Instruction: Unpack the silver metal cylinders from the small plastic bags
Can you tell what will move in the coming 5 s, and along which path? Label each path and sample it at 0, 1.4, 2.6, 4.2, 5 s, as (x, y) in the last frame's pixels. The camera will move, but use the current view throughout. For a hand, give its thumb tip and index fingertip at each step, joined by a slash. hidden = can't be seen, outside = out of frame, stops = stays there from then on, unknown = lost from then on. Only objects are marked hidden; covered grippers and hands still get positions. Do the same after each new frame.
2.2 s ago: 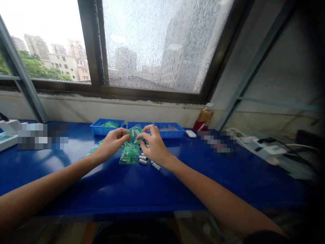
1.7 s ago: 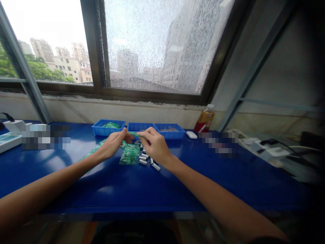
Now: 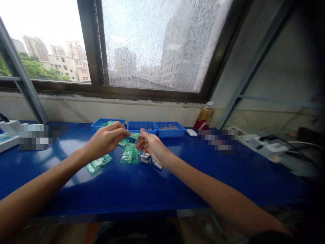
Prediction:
small green plastic bag: (134, 137) (127, 137) (112, 124) hidden hidden
small green plastic bag: (99, 163) (99, 163) (99, 163) (117, 138) (130, 134)
left hand: (125, 135)/(130, 136) (125, 133)/(128, 133) (107, 124)/(109, 123) (118, 134)/(119, 136) (127, 135)/(126, 141)
right hand: (139, 131)/(135, 142) (134, 138)/(132, 145) (139, 148)/(130, 153) unknown

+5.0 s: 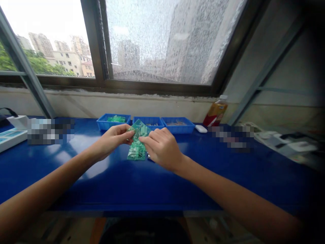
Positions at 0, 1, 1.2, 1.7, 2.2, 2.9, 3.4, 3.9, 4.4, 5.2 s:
small green plastic bag: (139, 130) (142, 131) (143, 136) (144, 136) (118, 115) (116, 119) (114, 120) (112, 121) hidden hidden
left hand: (135, 131)/(133, 137) (137, 135)/(138, 135) (135, 138)/(141, 135) (133, 130)/(138, 142) (116, 114)/(114, 112) (110, 118)/(113, 116) unknown
right hand: (145, 142)/(141, 141) (148, 144)/(146, 136) (151, 133)/(149, 143) (155, 137)/(149, 137) (151, 143)/(148, 130) (148, 146)/(146, 138) (148, 149)/(146, 140) (147, 153)/(145, 144) (147, 155)/(145, 145) (147, 155)/(144, 147)

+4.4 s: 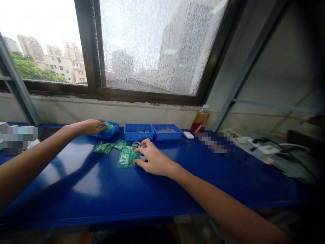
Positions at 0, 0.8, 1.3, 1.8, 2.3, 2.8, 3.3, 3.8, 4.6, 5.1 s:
small green plastic bag: (104, 148) (104, 148) (104, 146) (130, 155) (131, 148) (133, 144) (133, 146) (133, 151) (135, 144) (129, 147)
left hand: (107, 128)/(107, 130) (105, 129)/(106, 126) (106, 148)/(103, 144) (128, 155)/(135, 153) (127, 139)/(133, 150) (129, 145)/(129, 135) (132, 152)/(131, 143) (129, 144)/(127, 143) (128, 142)/(131, 141) (128, 139)/(128, 147)
right hand: (136, 161)/(135, 152) (136, 161)/(134, 153) (135, 161)/(134, 152) (133, 158)/(131, 151) (143, 150)/(137, 148) (140, 151)/(137, 139) (141, 146)/(138, 147) (140, 145)/(138, 143) (142, 144)/(142, 134) (143, 147)/(138, 148)

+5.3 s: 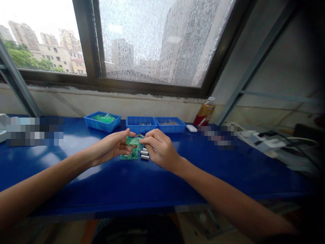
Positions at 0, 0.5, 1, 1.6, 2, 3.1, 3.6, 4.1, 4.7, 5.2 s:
small green plastic bag: (134, 142) (113, 115) (100, 113) (108, 119) hidden hidden hidden hidden hidden hidden
small green plastic bag: (122, 138) (122, 138) (122, 138) (122, 138) (122, 138) (122, 138) (122, 138) (122, 138) (134, 136) (135, 139)
left hand: (130, 129)/(135, 137) (113, 120)/(110, 114) (95, 112)/(97, 109) (105, 120)/(111, 116) (112, 121)/(109, 125) (111, 129)/(111, 121) (117, 128)/(116, 126) (121, 140)/(121, 137) (128, 131)/(128, 135) (132, 138)/(133, 141)
right hand: (147, 141)/(141, 144) (142, 145)/(139, 138) (141, 148)/(139, 142) (140, 150)/(138, 142) (140, 152)/(138, 144) (139, 157)/(137, 149) (139, 157)/(137, 149) (139, 158)/(137, 150) (140, 141)/(141, 142) (142, 143)/(143, 145)

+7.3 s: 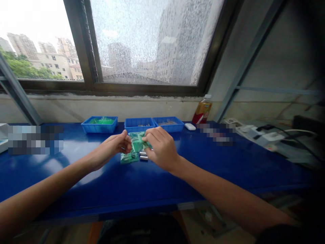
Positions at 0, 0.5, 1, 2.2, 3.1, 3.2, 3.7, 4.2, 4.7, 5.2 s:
small green plastic bag: (137, 141) (134, 136) (135, 139) (135, 141) (103, 117) (101, 115) (105, 119) (107, 121) (105, 121) hidden
left hand: (129, 132)/(131, 142) (130, 137)/(127, 142) (129, 139)/(128, 141) (132, 143)/(132, 136) unknown
right hand: (148, 142)/(145, 143) (142, 143)/(142, 137) (140, 139)/(142, 140) (142, 144)/(138, 139) (141, 143)/(138, 136) (141, 143)/(138, 136) (140, 146)/(137, 138) (139, 148)/(136, 142) (138, 149)/(136, 144) (137, 149)/(135, 145)

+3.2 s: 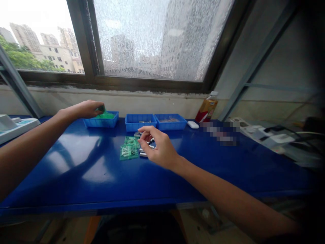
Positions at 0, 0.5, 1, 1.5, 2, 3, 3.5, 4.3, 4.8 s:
blue plastic tray of green bags: (102, 120) (102, 120) (102, 120) (102, 120) (102, 120) (97, 121) stops
small green plastic bag: (101, 109) (106, 114) (108, 116) (106, 116) hidden hidden hidden hidden hidden
bunch of green plastic bags: (129, 149) (129, 149) (129, 149) (129, 149) (129, 149) (129, 149) (129, 148) (133, 143) (130, 149)
left hand: (101, 113)/(102, 112) (104, 116)/(107, 115) (107, 114)/(107, 114) (103, 113)/(100, 111) (112, 115)/(106, 117) (109, 121)/(109, 114) (127, 155)/(122, 146) (133, 152)/(138, 129) (125, 151)/(137, 132)
right hand: (141, 140)/(138, 132) (141, 142)/(137, 135) (139, 145)/(136, 138) (138, 145)/(136, 140) (137, 146)/(135, 142) (133, 159)/(132, 148) (133, 152)/(131, 141) (139, 147)/(136, 138) (134, 151)/(139, 149)

